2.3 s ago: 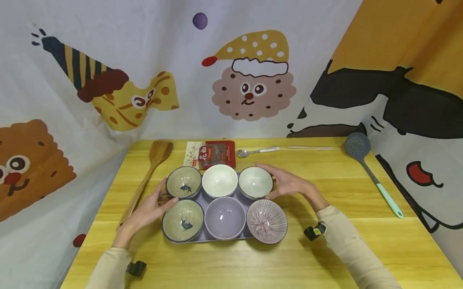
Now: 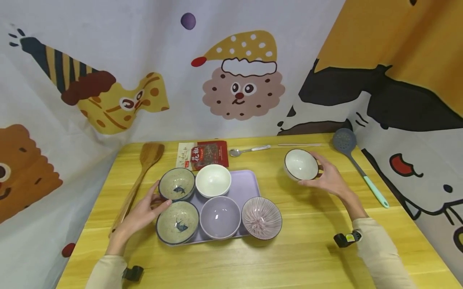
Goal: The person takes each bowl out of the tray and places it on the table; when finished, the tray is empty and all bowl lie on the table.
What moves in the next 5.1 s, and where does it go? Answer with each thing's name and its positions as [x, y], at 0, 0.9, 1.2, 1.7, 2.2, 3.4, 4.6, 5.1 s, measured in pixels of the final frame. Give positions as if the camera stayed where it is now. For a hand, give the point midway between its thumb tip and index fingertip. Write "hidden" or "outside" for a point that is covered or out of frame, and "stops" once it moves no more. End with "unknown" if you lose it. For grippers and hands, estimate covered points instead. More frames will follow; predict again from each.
white bowl with dark rim: [301, 165] [330, 161] [332, 159] stops
pink striped bowl: [261, 218] [261, 218] [261, 218] [261, 218] [261, 218] [261, 218] [272, 206] [292, 198]
beige bowl with blue fish: [176, 185] [176, 185] [176, 185] [176, 185] [176, 185] [176, 185] [190, 185] [195, 186]
left hand: [164, 190] [164, 191] [164, 191] [164, 191] [164, 191] [164, 191] [172, 193] [173, 193]
right hand: [307, 167] [338, 163] [340, 160] [341, 157] [346, 149] [281, 204] [274, 209] [294, 200]

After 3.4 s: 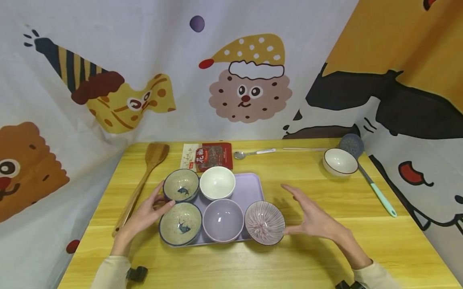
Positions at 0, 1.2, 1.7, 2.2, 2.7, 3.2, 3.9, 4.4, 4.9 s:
pink striped bowl: [265, 223] [276, 211] [297, 203] [325, 196] [345, 196] [359, 197] stops
beige bowl with blue fish: [181, 185] [194, 186] [199, 187] stops
left hand: [168, 191] [175, 194] [177, 194] [174, 185] [175, 189] stops
right hand: [285, 209] [278, 213] [299, 205] [329, 199] [351, 196] [364, 198] [370, 197] [369, 184] [341, 165]

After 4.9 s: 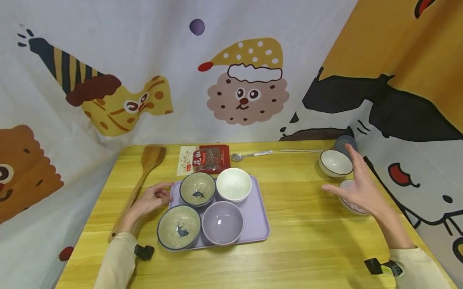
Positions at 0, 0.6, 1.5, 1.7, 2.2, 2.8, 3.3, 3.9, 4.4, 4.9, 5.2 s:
plain white bowl: [234, 185] [234, 185] [234, 185] [234, 184] [233, 183] [249, 167] [272, 159] [294, 156] [300, 160] stops
right hand: [338, 167] [290, 161] [240, 181] [237, 185] [236, 184] [251, 168] [274, 159] [297, 156] [301, 160] stops

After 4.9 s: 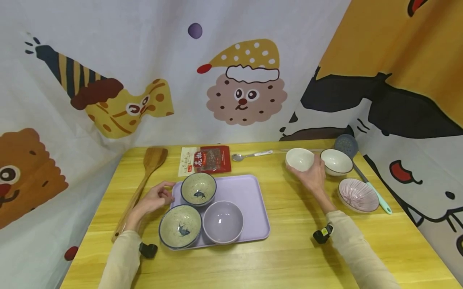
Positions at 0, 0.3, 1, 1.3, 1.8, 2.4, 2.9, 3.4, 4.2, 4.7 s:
purple bowl: [223, 222] [223, 222] [223, 222] [223, 222] [223, 222] [222, 222] [225, 221] [243, 208] [284, 197] [305, 195]
right hand: [303, 161] [302, 160] [279, 162] [257, 177] [230, 203] [225, 224] [229, 222] [244, 209] [287, 199] [309, 197]

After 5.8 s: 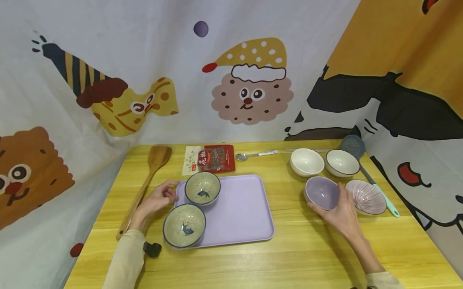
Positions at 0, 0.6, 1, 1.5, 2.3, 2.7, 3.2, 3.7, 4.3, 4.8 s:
beige bowl with blue fish: [203, 189] [203, 189] [203, 189] [203, 189] [203, 189] [203, 189] [202, 188] [205, 186] [227, 170] [249, 160]
right hand: [328, 195] [329, 193] [318, 178] [278, 163] [217, 172] [206, 182] [204, 188] [209, 186] [230, 171] [252, 162]

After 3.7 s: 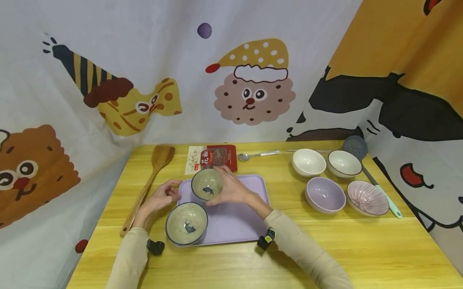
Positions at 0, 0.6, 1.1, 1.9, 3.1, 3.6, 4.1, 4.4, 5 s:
beige bowl with blue fish: [208, 185] [229, 169] [251, 160] [272, 161] stops
right hand: [211, 185] [232, 170] [254, 161] [274, 162] [271, 159] [237, 165] [210, 186] [197, 206] [186, 226]

